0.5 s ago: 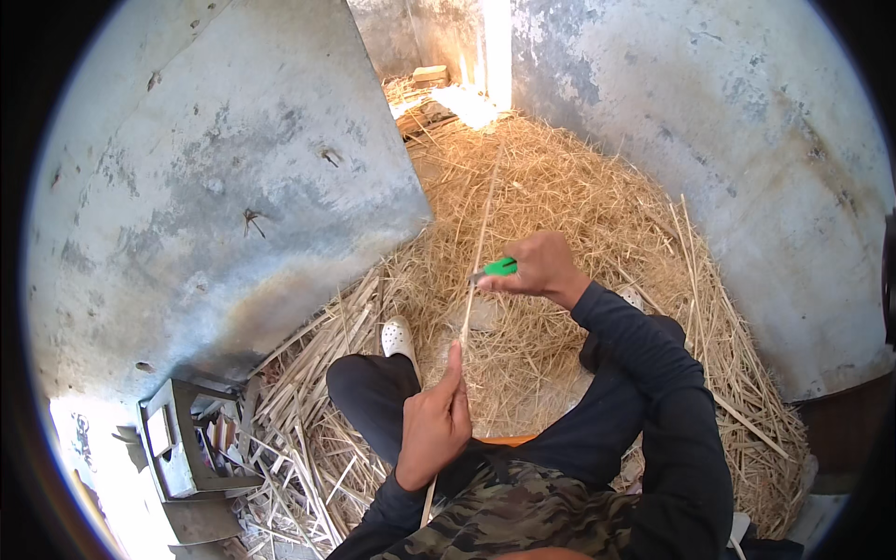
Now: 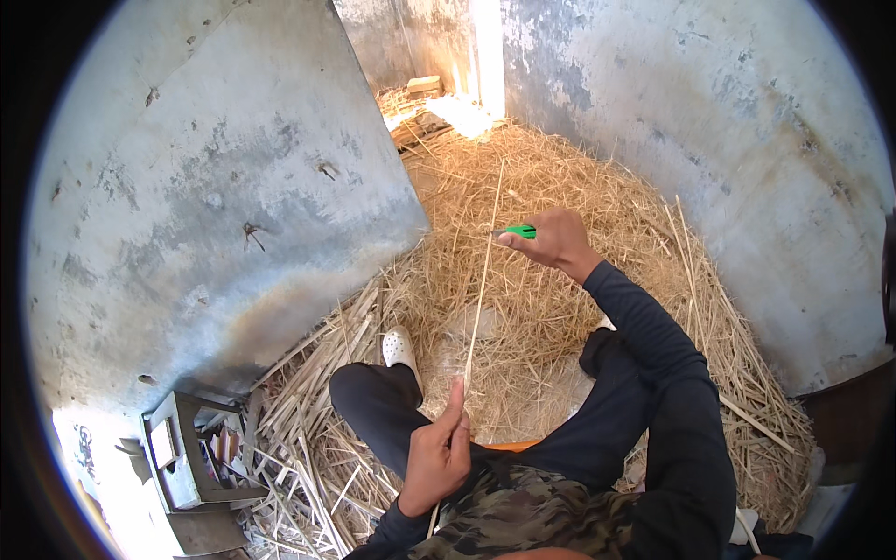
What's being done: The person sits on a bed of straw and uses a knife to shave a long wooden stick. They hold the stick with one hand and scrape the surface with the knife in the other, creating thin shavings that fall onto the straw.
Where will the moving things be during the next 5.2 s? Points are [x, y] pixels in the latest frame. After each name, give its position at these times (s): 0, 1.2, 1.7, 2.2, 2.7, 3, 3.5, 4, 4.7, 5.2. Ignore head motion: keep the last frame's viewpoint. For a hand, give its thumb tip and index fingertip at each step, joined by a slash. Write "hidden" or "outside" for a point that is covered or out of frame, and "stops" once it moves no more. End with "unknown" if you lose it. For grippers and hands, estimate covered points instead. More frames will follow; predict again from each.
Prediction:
long thin wooden stick: [473, 340] [463, 330] [466, 327] [489, 338] [494, 353] [466, 331] [474, 328] [492, 342] [495, 347] [462, 327]
green utility knife: [519, 231] [487, 306] [495, 271] [524, 224] [598, 177] [497, 302] [507, 259] [536, 194] [603, 172] [494, 284]
left hand: [463, 421]/[455, 376] [460, 398]/[454, 360] [466, 393]/[456, 355] [479, 417]/[472, 378] [475, 441]/[477, 405] [456, 404]/[453, 366] [472, 405]/[460, 364] [480, 420]/[470, 376] [475, 429]/[474, 392] [456, 395]/[449, 355]
right hand: [502, 236]/[545, 243] [471, 330]/[510, 301] [479, 273]/[524, 264] [506, 239]/[541, 236] [575, 163]/[599, 194] [480, 327]/[524, 304] [486, 279]/[523, 272] [509, 198]/[550, 213] [578, 158]/[606, 190] [476, 311]/[517, 287]

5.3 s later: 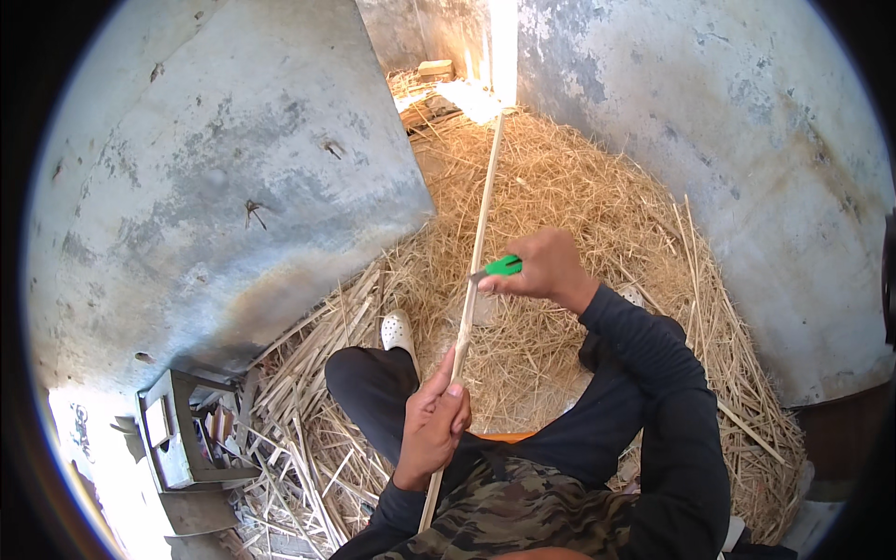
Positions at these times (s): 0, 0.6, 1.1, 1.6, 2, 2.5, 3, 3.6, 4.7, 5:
long thin wooden stick: [468, 316] [474, 323] [564, 343] [480, 317] [471, 316] [478, 318] [490, 338] [469, 310] [468, 320] [464, 322]
green utility knife: [503, 266] [506, 270] [509, 277] [512, 285] [506, 260] [507, 252] [557, 171] [496, 294] [495, 283] [488, 297]
left hand: [457, 386]/[452, 345] [462, 401]/[457, 360] [508, 451]/[516, 406] [469, 388]/[460, 345] [469, 389]/[456, 344] [470, 396]/[459, 351] [476, 412]/[471, 371] [463, 375]/[454, 334] [465, 393]/[455, 349] [459, 398]/[453, 348]
right hand: [481, 291]/[525, 269] [485, 291]/[526, 277] [595, 147]/[611, 187] [491, 317]/[530, 291] [482, 283]/[527, 272] [488, 277]/[532, 255] [533, 178]/[562, 200] [478, 310]/[525, 281] [478, 302]/[518, 289] [474, 310]/[513, 289]

